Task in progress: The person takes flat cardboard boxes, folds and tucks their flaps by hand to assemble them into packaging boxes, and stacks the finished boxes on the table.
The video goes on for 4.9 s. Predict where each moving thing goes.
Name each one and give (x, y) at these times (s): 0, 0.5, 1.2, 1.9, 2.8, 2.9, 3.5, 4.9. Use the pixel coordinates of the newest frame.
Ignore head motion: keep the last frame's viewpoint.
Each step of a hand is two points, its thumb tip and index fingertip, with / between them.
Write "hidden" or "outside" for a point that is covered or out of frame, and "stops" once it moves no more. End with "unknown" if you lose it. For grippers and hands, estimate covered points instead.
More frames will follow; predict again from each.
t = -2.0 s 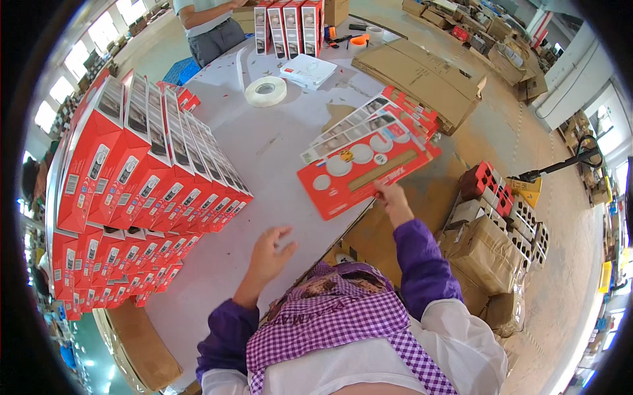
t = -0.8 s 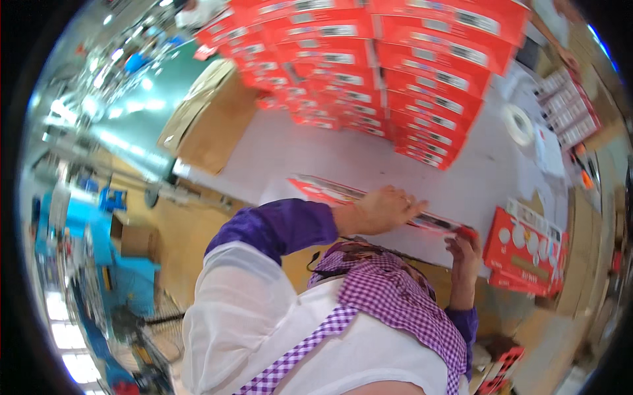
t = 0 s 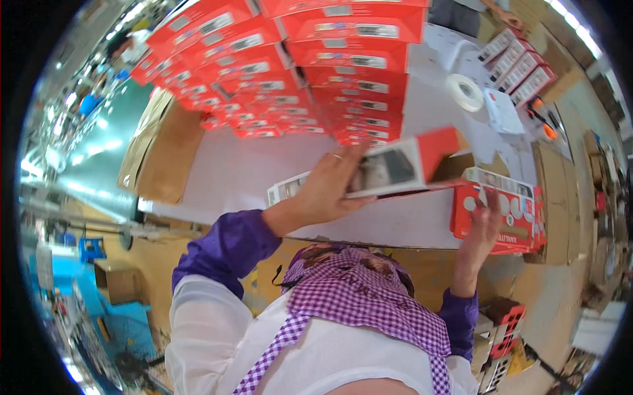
red printed cardboard box: (381, 173) (376, 188) (375, 181) (378, 187) (384, 200) (383, 200) (376, 201) (258, 176)
left hand: (362, 201)/(372, 143) (337, 154)/(330, 120) (339, 130)/(335, 114) (345, 131)/(364, 126) (375, 191)/(363, 165) (372, 187)/(363, 160) (353, 180)/(348, 165) (340, 250)/(333, 227)
right hand: (489, 203)/(495, 191) (429, 172)/(419, 165) (440, 168)/(442, 153) (440, 160)/(431, 150) (409, 199)/(423, 189) (408, 196)/(422, 187) (421, 195)/(424, 192) (313, 176)/(311, 182)

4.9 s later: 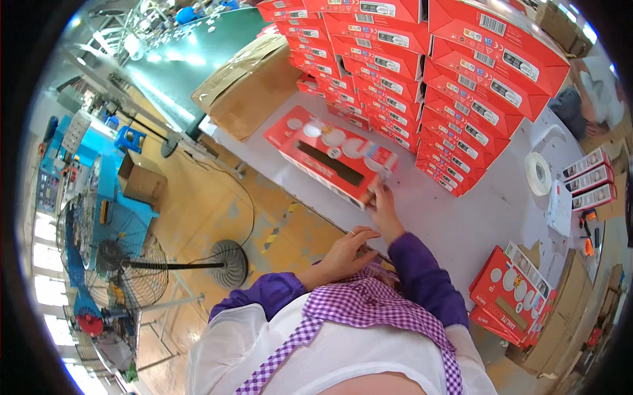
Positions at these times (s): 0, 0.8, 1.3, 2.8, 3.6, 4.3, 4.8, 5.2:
red printed cardboard box: (332, 155) (315, 127) stops
red printed cardboard box: (512, 289) (521, 295) (513, 314) (482, 267) (539, 273) (504, 256) (504, 264) (514, 256)
left hand: (375, 255)/(379, 232) (392, 223)/(391, 207) (467, 263)/(475, 246) (421, 261)/(455, 248) (453, 226)/(458, 175) (433, 184)/(438, 162) (431, 191)/(446, 194) (443, 215)/(437, 191)
right hand: (379, 179)/(375, 184) (503, 302)/(507, 320) (492, 330)/(497, 331) (462, 270)/(453, 275) (534, 239)/(527, 224) (498, 231)/(500, 225) (488, 238)/(493, 224) (472, 242)/(475, 232)

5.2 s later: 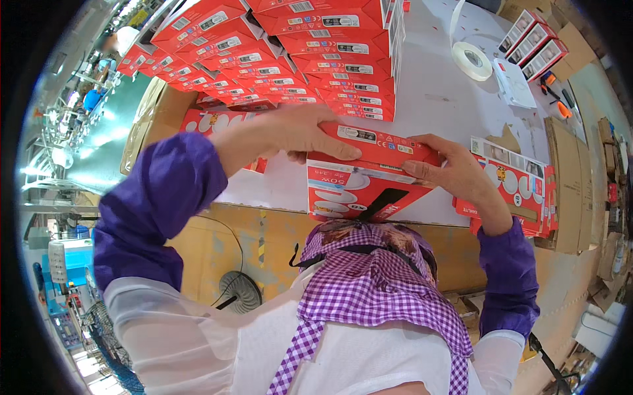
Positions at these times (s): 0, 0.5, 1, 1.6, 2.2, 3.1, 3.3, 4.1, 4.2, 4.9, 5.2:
red printed cardboard box: (368, 173) (371, 174) (379, 173) (337, 160) (224, 131) (229, 128) (223, 133) stops
red printed cardboard box: (506, 183) (506, 183) (506, 183) (506, 183) (506, 183) (509, 192) (504, 190) (497, 211) (501, 194) (398, 175) (395, 183)
left hand: (355, 152)/(343, 129) (350, 155)/(342, 145) (347, 187)/(352, 134) (337, 198)/(326, 166) (255, 198)/(244, 193) (258, 153)/(243, 134) (291, 151)/(278, 129) (457, 169)/(462, 137) (469, 156)/(473, 121) (366, 166)/(367, 152) (379, 194)/(395, 164)
right hand: (408, 163)/(412, 150) (407, 170)/(414, 157) (424, 155)/(423, 160) (415, 155)/(424, 127) (258, 138)/(263, 141) (472, 209)/(476, 206) (493, 213)/(507, 223) (492, 235)/(500, 232) (481, 228)/(491, 221) (460, 169)/(462, 157) (453, 173)/(453, 168)

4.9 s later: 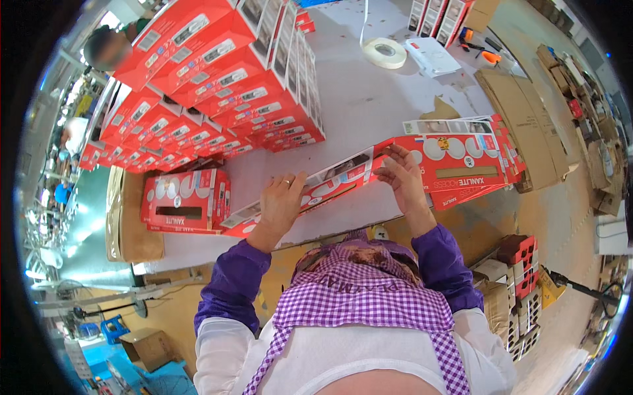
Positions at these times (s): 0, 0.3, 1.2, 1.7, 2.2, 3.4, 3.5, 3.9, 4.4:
red printed cardboard box: (321, 188) (322, 195) (348, 200) (329, 199) (330, 196) (291, 173) (287, 172) (282, 178) (292, 183)
left hand: (305, 189)/(301, 177) (326, 209)/(328, 178) (344, 219)/(338, 197) (340, 213)/(338, 178) (349, 210)/(349, 169) (245, 149)/(228, 133) (243, 149)/(228, 134) (236, 152)/(245, 138) (268, 157)/(261, 136)
right hand: (390, 158)/(392, 147) (388, 164)/(387, 160) (344, 203)/(343, 205) (383, 175)/(380, 182) (390, 172)/(388, 177) (357, 124)/(365, 106) (350, 122)/(353, 106) (349, 128)/(333, 115) (330, 140)/(336, 126)

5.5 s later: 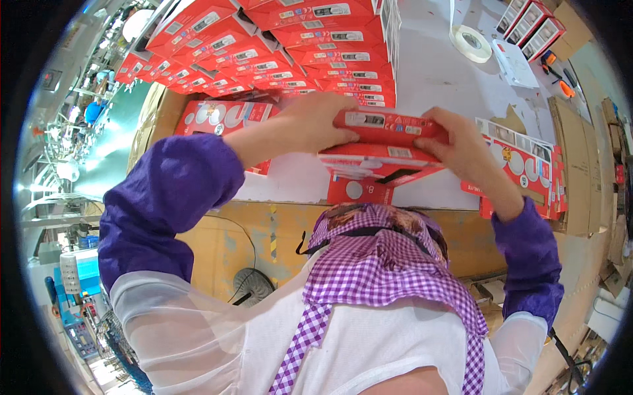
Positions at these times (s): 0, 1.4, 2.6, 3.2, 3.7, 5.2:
red printed cardboard box: (381, 156) (391, 161) (218, 120) stops
red printed cardboard box: (514, 163) (514, 163) (514, 163) (512, 191) (511, 168) (419, 184)
left hand: (358, 136)/(357, 114) (354, 176)/(363, 108) (286, 173)/(265, 161) (405, 178)/(407, 166) (485, 133)/(483, 104) (400, 203)/(420, 169)
right hand: (421, 141)/(427, 131) (438, 176)/(438, 132) (334, 156)/(336, 146) (516, 207)/(530, 219) (473, 207)/(479, 197) (457, 189)/(453, 189)

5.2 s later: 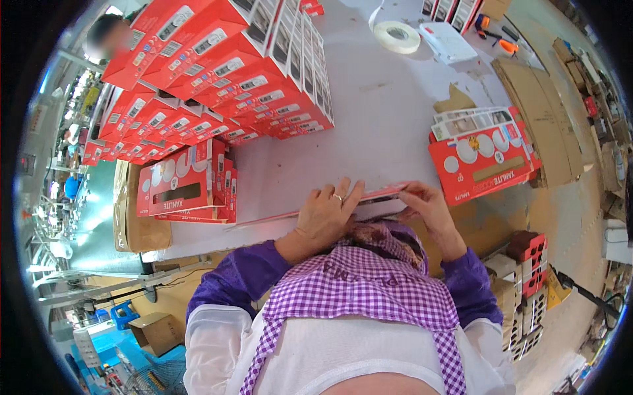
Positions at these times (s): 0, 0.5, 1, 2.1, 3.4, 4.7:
red printed cardboard box: (341, 205) (326, 185) (338, 154) (340, 160) (352, 173) (348, 190)
left hand: (352, 219)/(360, 183) (362, 188)/(363, 144) (315, 171)/(290, 124) (284, 120)/(293, 107) (340, 161)/(323, 144) (311, 220)/(302, 154)
right hand: (404, 190)/(401, 190) (417, 155)/(413, 150) (417, 106)/(403, 90) (405, 117)/(395, 95) (384, 152)/(390, 141) (412, 175)/(401, 162)

